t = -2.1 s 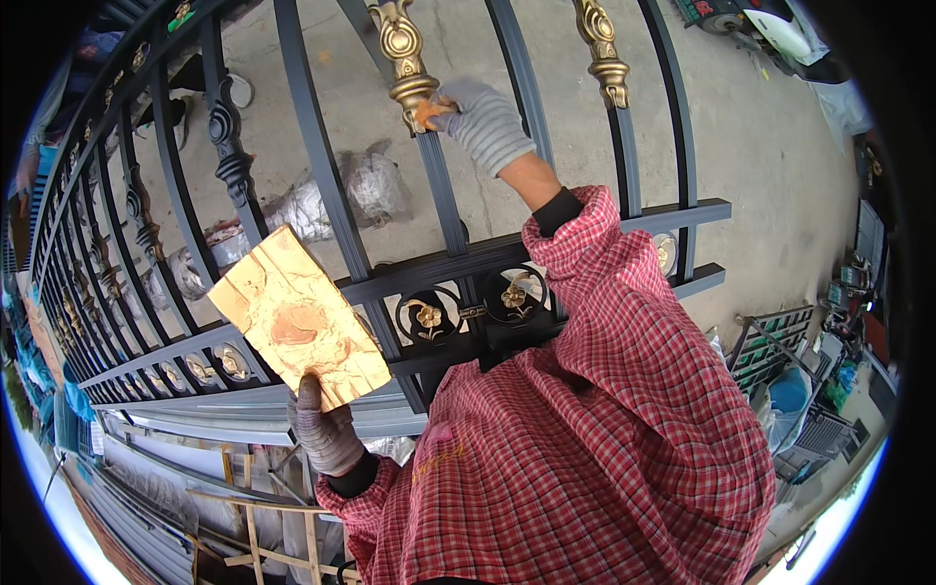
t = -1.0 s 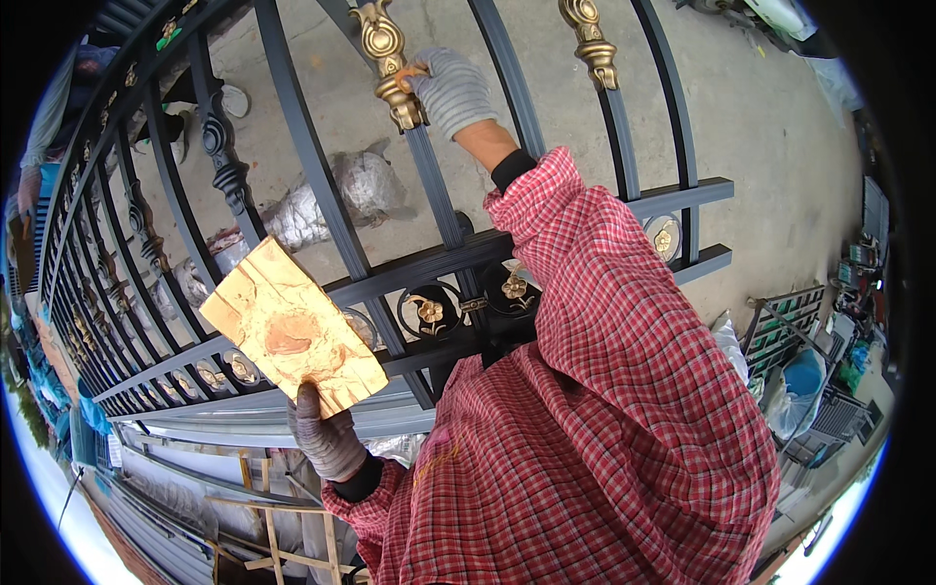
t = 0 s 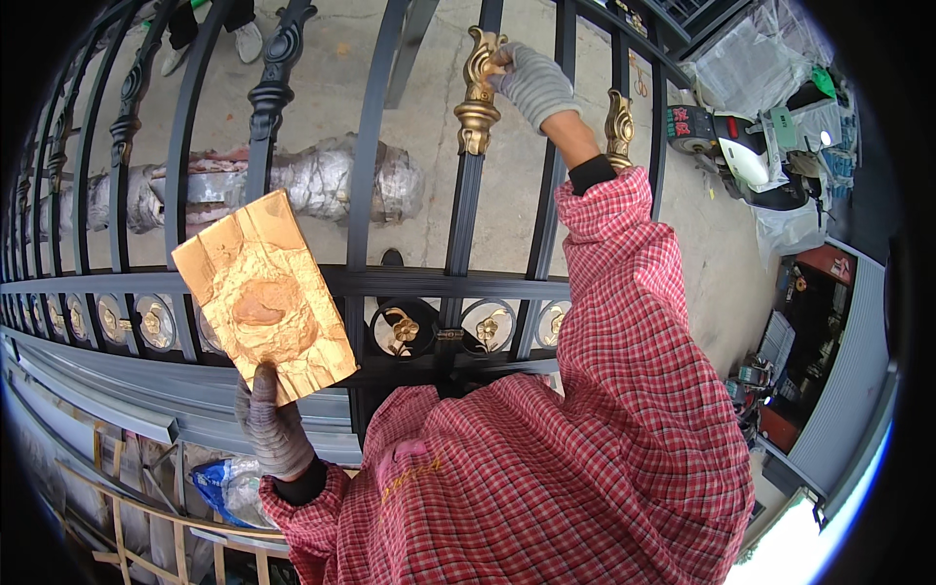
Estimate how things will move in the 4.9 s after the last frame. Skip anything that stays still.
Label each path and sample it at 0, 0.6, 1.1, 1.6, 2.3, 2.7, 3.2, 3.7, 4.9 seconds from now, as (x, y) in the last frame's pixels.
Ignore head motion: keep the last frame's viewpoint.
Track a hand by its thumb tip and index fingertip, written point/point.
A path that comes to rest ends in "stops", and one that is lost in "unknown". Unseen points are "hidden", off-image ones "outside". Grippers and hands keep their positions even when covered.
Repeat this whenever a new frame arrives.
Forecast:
gold-painted cardboard palette: (265, 297) (256, 295) (238, 299) (249, 287) (302, 265) (306, 276) (279, 308) (303, 298) (235, 331)
small orange sponge: (494, 67) hidden hidden (519, 72) (489, 116) (483, 129) (476, 148) (464, 177) (513, 249)
left hand: (259, 372)/(260, 338) (242, 369)/(249, 333) (227, 369)/(235, 335) (232, 357)/(240, 324) (281, 337)/(284, 310) (287, 343)/(290, 319) (273, 374)/(276, 345) (292, 369)/(290, 336) (229, 395)/(230, 360)
right hand: (490, 83)/(497, 72) (484, 46)/(499, 42) (483, 62)/(495, 56) (517, 70)/(528, 68) (497, 117)/(499, 113) (466, 131)/(471, 125) (486, 112)/(492, 101) (499, 178)/(477, 160) (519, 255)/(522, 243)

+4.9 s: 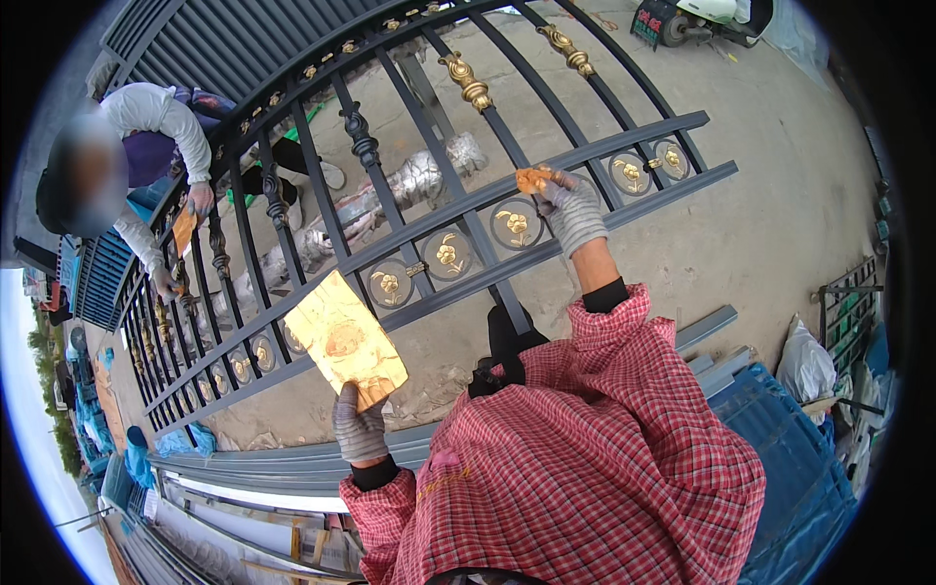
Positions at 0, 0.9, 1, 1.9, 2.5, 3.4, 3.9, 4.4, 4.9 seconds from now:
gold-painted cardboard palette: (345, 339) (291, 252) (291, 251) (285, 234) (283, 238) stops
small orange sponge: (534, 180) (368, 150) (352, 152) (360, 147) (354, 128) (354, 124) (359, 105) (355, 109) (352, 113)
left hand: (346, 386)/(352, 367) (278, 288)/(293, 282) (277, 285)/(292, 279) (267, 262)/(286, 261) (267, 266)/(286, 264) (265, 266)/(284, 264) (263, 271)/(282, 271) stops
right hand: (539, 180)/(540, 171) (371, 150)/(373, 139) (357, 154)/(357, 144) (365, 137)/(364, 133) (356, 122)/(355, 121) (355, 115)/(354, 111) (356, 109)/(358, 102) (353, 108)/(359, 100) (349, 115)/(358, 105)

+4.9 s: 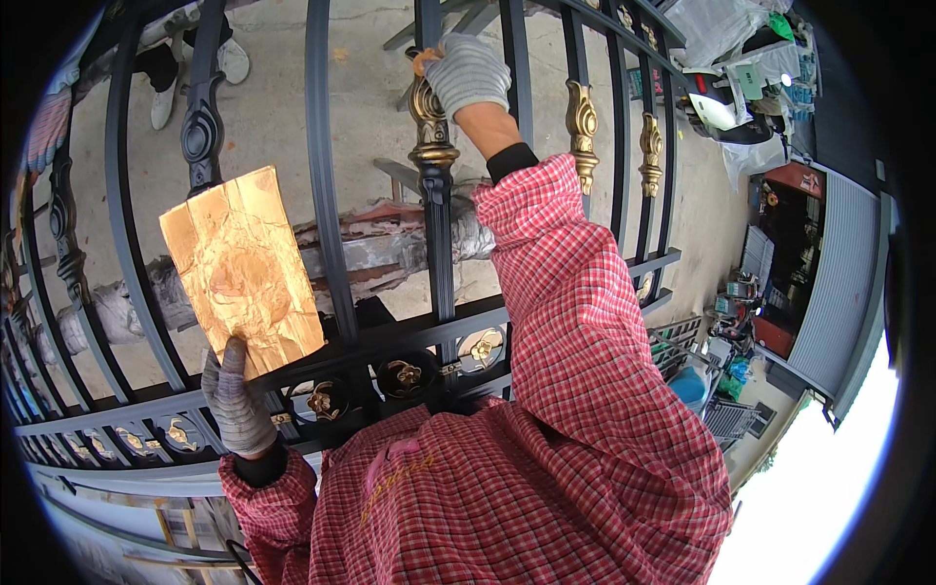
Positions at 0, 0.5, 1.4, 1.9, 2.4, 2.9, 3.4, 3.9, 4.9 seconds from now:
gold-painted cardboard palette: (241, 273) (241, 275) (250, 274) (251, 280) (251, 291) (265, 299) (278, 307) (272, 340) (240, 360)
small orange sponge: (426, 60) (451, 64) (429, 78) (427, 75) (444, 97) (450, 93) (435, 150) (431, 156) (442, 159)
left hand: (230, 346)/(237, 321) (231, 347)/(237, 321) (241, 347)/(243, 319) (245, 355)/(242, 323) (248, 372)/(241, 338) (264, 377)/(252, 339) (282, 387)/(264, 346) (282, 416)/(267, 379) (237, 426)/(235, 392)
right hand: (422, 63)/(443, 56) (448, 66)/(466, 62) (430, 79)/(446, 69) (430, 73)/(440, 65) (442, 97)/(455, 88) (445, 94)/(460, 85) (429, 160)/(437, 146) (445, 162)/(445, 151) (451, 162)/(451, 154)

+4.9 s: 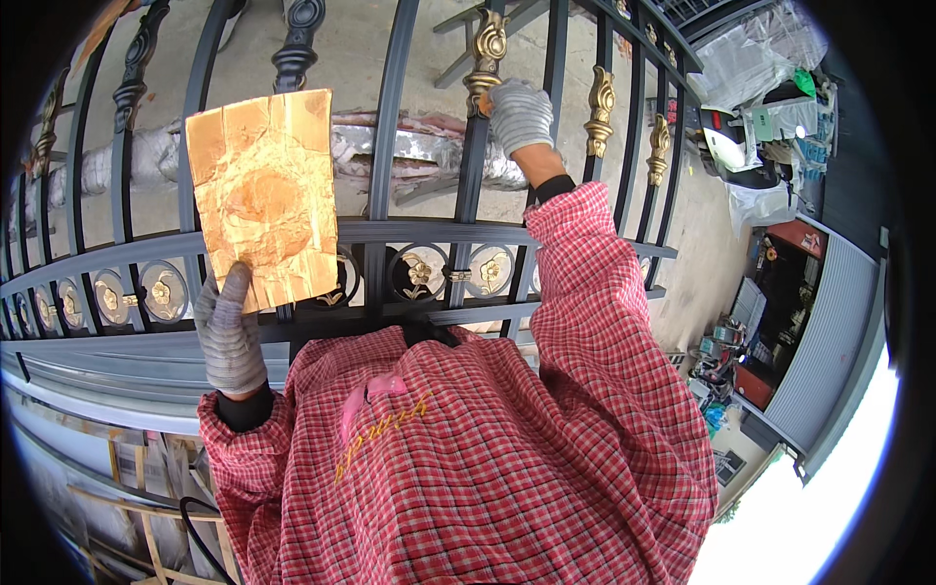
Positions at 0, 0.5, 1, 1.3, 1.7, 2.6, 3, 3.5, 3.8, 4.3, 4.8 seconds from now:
gold-painted cardboard palette: (265, 199) (241, 206) (264, 171) (291, 155) (300, 152) (307, 147) (307, 141) (305, 139) (299, 139) (325, 133) (338, 131)
small orange sponge: (484, 102) (486, 101) (505, 113) (475, 105) (483, 107) (494, 79) (498, 68) (467, 50) (484, 45) (488, 104) (481, 91)
left hand: (234, 270)/(241, 245) (217, 275)/(223, 247) (230, 243)/(237, 220) (252, 223)/(255, 201) (267, 213)/(265, 193) (285, 206)/(275, 182) (284, 200)/(274, 176) (283, 195)/(273, 175) (276, 202)/(263, 180) (300, 188)/(287, 169) (313, 186)/(298, 165)
right hand: (492, 105)/(492, 100) (490, 105)/(495, 96) (502, 115)/(509, 111) (489, 111)/(492, 105) (486, 109)/(494, 101) (482, 68)/(486, 66) (493, 65)/(503, 65) (477, 53)/(488, 47) (496, 47)/(496, 53) (484, 104)/(496, 101) (481, 89)/(494, 92)

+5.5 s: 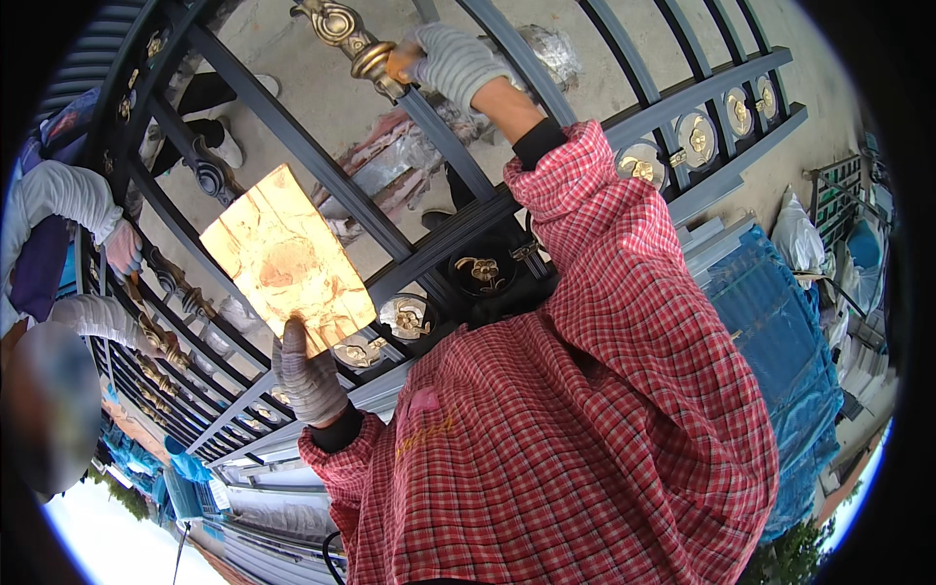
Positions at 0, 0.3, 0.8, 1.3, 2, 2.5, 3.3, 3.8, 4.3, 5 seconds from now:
gold-painted cardboard palette: (287, 262) (287, 266) (288, 267) (285, 271) (282, 286) (288, 286) (288, 307) (287, 307) (285, 305) (280, 318)
small orange sponge: (402, 63) (393, 83) (420, 78) (420, 66) (399, 88) (404, 87) (412, 85) (392, 100) (369, 119) (434, 75)
left hand: (289, 329)/(292, 295) (290, 333)/(293, 297) (289, 333)/(293, 299) (289, 334)/(292, 301) (291, 348)/(295, 318) (299, 349)/(301, 324) (299, 364)/(308, 335) (296, 363)/(305, 337) (295, 360)/(303, 335) (291, 370)/(295, 347)
right hand: (405, 61)/(410, 44) (401, 81)/(406, 64) (415, 84)/(414, 66) (418, 68)/(420, 49) (410, 75)/(397, 66) (375, 72)/(373, 64) (409, 68)/(406, 64) (387, 53)/(382, 53) (373, 112)/(361, 102) (447, 64)/(423, 63)

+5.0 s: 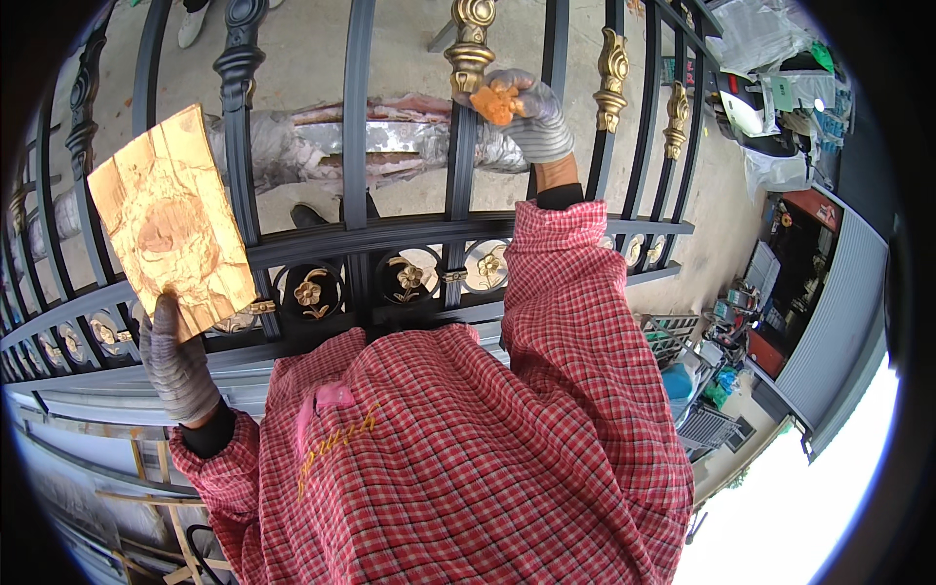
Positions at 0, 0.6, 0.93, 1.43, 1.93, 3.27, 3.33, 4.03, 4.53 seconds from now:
gold-painted cardboard palette: (173, 224) (192, 193) (211, 175) (211, 172) (213, 175) (199, 188) (198, 188) (199, 194) (190, 199)
small orange sponge: (496, 102) (504, 98) (507, 97) (477, 17) outside outside outside outside (473, 26)
left hand: (158, 302)/(165, 274) (171, 281)/(177, 241) (188, 268)/(190, 222) (187, 268)/(192, 219) (191, 265)/(200, 217) (176, 274)/(187, 232) (177, 274)/(188, 233) (178, 279)/(191, 237) (166, 289)/(181, 246)
right hand: (515, 104)/(495, 87) (528, 99)/(519, 85) (524, 103)/(520, 87) (484, 16)/(496, 10) (493, 1)/outside outside outside outside (483, 19)/(497, 12)

